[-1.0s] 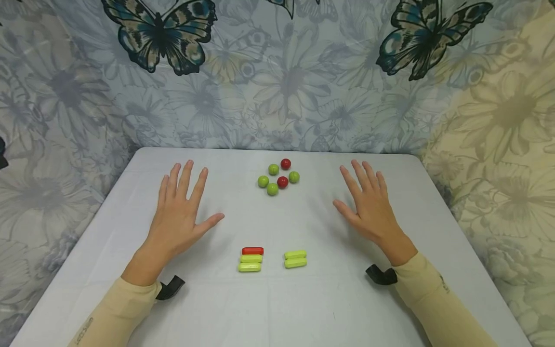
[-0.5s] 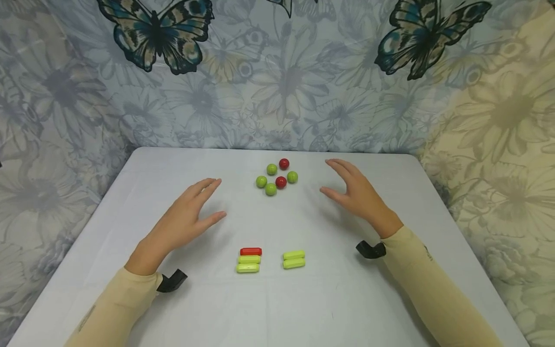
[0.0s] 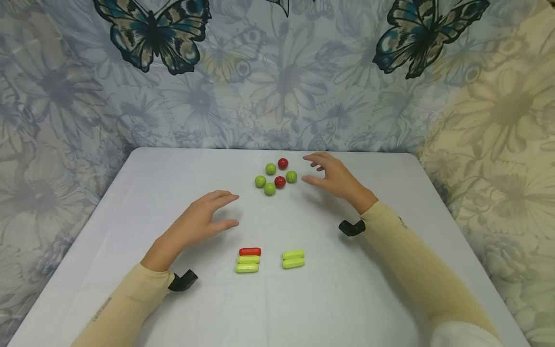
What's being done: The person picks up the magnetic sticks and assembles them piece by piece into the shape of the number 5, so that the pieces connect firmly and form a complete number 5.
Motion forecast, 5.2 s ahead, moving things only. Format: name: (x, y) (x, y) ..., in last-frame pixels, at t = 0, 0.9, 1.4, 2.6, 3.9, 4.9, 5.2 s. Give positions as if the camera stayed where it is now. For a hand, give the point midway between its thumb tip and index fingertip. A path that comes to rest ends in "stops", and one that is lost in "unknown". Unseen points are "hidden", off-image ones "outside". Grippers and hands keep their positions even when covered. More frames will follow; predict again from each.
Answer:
green magnetic ball: (291, 176) (291, 176) (290, 176) (291, 181) (285, 201) stops
red magnetic stick: (250, 252) (250, 252) (250, 252) (250, 251) (249, 243) (250, 235) (252, 222)
left hand: (245, 211) (255, 241) (255, 245) (256, 253) (254, 246) (256, 238) (259, 226)
right hand: (311, 169) (297, 174) (297, 176) (298, 183) (292, 201) stops

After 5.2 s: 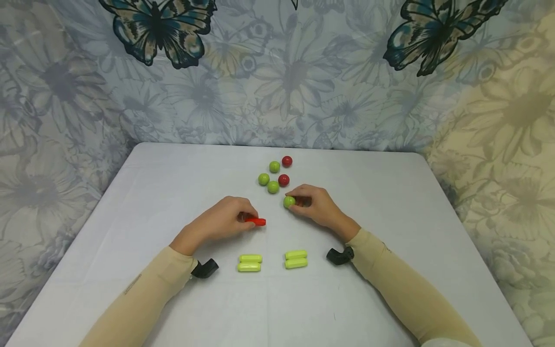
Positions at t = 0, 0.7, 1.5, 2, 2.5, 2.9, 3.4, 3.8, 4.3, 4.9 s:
red magnetic stick: (256, 222) (261, 204) (266, 202) (269, 202) stops
left hand: (263, 225) (268, 207) (274, 205) (276, 204) (278, 204) (278, 205) (271, 191) (269, 175) (271, 177) (271, 180)

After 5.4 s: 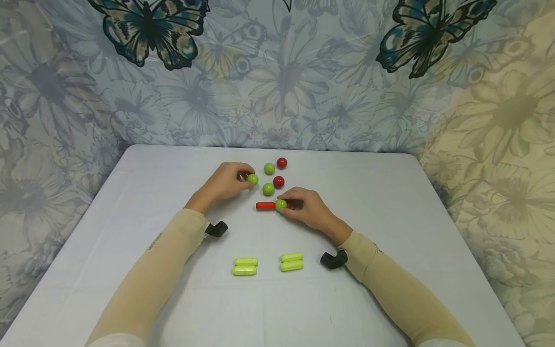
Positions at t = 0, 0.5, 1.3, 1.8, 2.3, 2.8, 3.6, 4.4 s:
green magnetic ball: (252, 179) (250, 187) (247, 191) (246, 193) (248, 198) (249, 203) stops
left hand: (261, 181) (259, 189) (256, 194) (255, 195) (257, 200) stops

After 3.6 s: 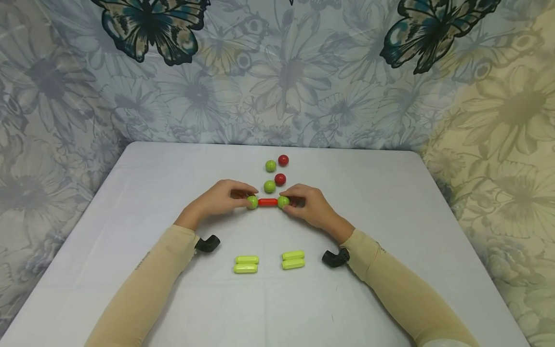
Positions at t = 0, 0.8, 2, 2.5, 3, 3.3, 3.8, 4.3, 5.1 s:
lime green magnetic stick: (293, 254) (293, 254) (292, 247) (294, 245) (292, 242) (289, 236) (283, 220) (274, 216) (256, 216)
right hand: (289, 203) (292, 199) (298, 250) (301, 243) (300, 245) (296, 238) (290, 223) (281, 219) (264, 219)

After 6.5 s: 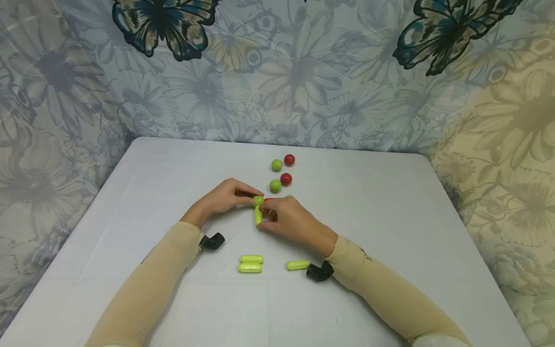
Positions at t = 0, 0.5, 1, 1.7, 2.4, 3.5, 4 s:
right hand: (267, 222) (268, 217) (281, 197) (285, 185) (282, 188) stops

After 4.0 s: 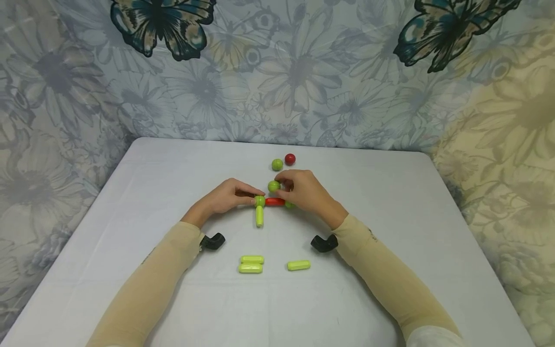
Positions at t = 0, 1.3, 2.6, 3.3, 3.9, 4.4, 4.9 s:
green magnetic ball: (274, 186) (264, 216) (259, 226) stops
left hand: (267, 199) (268, 194) (268, 194) (268, 194) (269, 192) (269, 190) (265, 185)
right hand: (282, 189) (275, 219) (268, 229) (267, 229) (268, 227) (269, 225) (291, 218)

